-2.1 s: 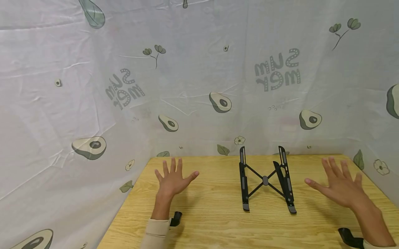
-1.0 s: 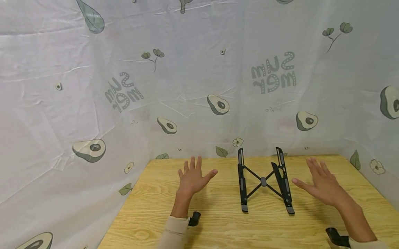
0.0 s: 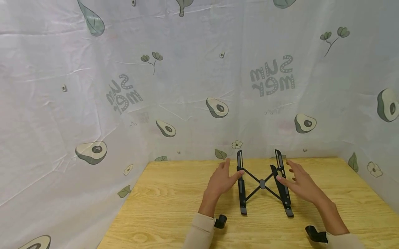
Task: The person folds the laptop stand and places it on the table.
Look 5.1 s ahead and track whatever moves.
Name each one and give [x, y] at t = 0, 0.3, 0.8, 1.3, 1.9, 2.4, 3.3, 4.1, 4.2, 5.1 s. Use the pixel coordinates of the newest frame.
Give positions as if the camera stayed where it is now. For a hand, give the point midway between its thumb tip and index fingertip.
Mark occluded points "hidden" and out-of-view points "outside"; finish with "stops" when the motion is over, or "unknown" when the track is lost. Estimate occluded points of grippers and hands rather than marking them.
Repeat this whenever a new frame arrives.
left hand: [231, 164] [235, 162] [237, 167] [236, 168] [235, 170] [236, 174] stops
right hand: [277, 168] [275, 166] [277, 170] [278, 172] [277, 173] [278, 176] stops

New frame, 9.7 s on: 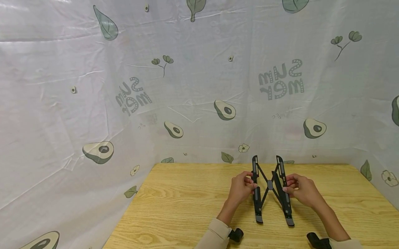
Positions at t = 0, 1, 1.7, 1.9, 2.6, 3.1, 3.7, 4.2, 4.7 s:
left hand: [251, 180] [252, 181] [254, 181] [254, 181] [256, 182] [257, 182] [259, 183] stops
right hand: [279, 184] [278, 185] [278, 185] [277, 185] [275, 186] [274, 186] [272, 187] stops

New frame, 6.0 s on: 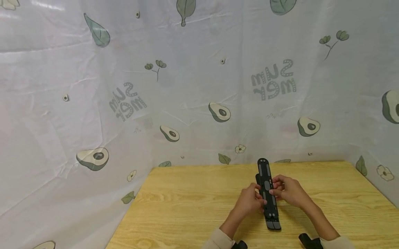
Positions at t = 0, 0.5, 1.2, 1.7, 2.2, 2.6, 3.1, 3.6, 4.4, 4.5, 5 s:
left hand: [259, 195] [261, 208] [261, 208] [260, 207] [258, 206] [258, 206] [257, 203] [255, 201] stops
right hand: [266, 187] [267, 173] [259, 162] [266, 163] [274, 165] [278, 166] [280, 167] [281, 167] [283, 169] [283, 170] [285, 172]

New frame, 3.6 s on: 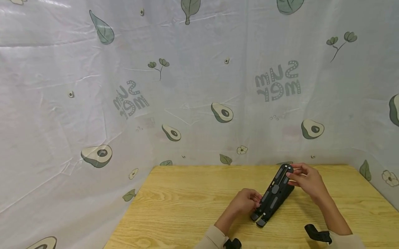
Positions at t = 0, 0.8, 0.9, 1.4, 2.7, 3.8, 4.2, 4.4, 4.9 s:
left hand: [256, 203] [254, 201] [254, 201] [254, 201] [249, 193] [250, 199] [254, 206] stops
right hand: [283, 170] [285, 172] [285, 172] [288, 174] [288, 180] [290, 176] [287, 173] stops

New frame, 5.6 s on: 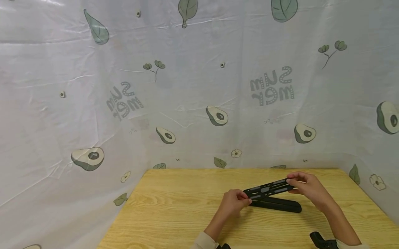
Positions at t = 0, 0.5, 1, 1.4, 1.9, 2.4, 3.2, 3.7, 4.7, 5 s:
black folding laptop stand: [266, 192] [265, 190] [265, 189] [265, 189] [266, 189] [265, 189] [262, 193] [261, 194] [258, 196] [256, 197]
left hand: [246, 201] [244, 197] [244, 197] [246, 197] [246, 197] [244, 196] [243, 194] [243, 192] [241, 190] [240, 189]
right hand: [281, 179] [281, 179] [282, 176] [287, 180] [286, 189] [285, 193] [282, 204] [277, 210] [268, 218] [264, 220]

